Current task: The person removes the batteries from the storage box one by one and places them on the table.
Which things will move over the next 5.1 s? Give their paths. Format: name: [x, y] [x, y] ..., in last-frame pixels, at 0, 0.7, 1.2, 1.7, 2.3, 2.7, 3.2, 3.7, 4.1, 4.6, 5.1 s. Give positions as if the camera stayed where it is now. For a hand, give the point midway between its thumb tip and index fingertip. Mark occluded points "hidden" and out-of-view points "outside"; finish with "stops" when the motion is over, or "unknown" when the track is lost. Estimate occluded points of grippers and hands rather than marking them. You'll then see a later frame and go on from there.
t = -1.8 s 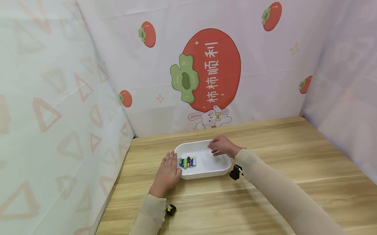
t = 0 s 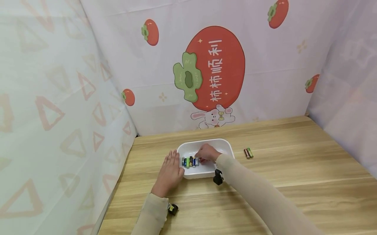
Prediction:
white battery: [197, 161] [197, 162] [198, 162] [200, 161] [198, 157] [197, 156] [199, 155] [203, 153] [206, 152] [215, 148] [221, 148]
right hand: [196, 159] [196, 162] [198, 163] [201, 160] [198, 158] [197, 157] [198, 155] [202, 153] [205, 151] [214, 147] [220, 146]

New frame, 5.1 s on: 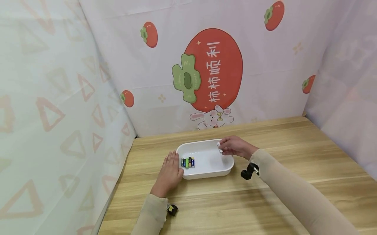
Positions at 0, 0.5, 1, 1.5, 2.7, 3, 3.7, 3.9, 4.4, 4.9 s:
white battery: [220, 148] [227, 147] [233, 147] [241, 148] [252, 151] stops
right hand: [219, 146] [226, 146] [233, 146] [241, 147] [252, 150] stops

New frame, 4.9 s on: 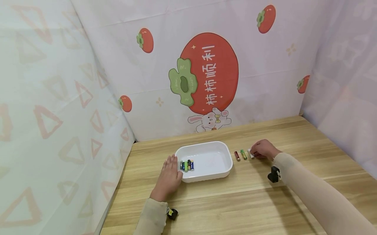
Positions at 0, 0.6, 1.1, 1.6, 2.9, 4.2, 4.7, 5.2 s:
right hand: [251, 152] [242, 144] [229, 142] [216, 146] [195, 158] [192, 165] stops

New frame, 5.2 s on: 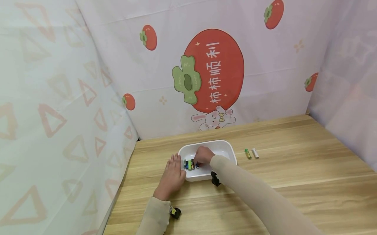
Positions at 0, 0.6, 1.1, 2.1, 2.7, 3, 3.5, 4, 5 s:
blue battery: [197, 164] [197, 163] [197, 161] [203, 157] [209, 156] [212, 155] [220, 152] [226, 148] [241, 148]
right hand: [196, 164] [195, 162] [196, 159] [202, 155] [208, 154] [211, 153] [219, 149] [226, 144] [240, 146]

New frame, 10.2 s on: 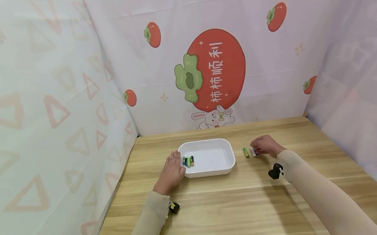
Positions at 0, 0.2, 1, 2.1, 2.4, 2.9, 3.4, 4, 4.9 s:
right hand: [252, 144] [247, 143] [227, 142] [193, 154] [192, 157] [192, 158] [191, 160] [193, 160] [193, 157]

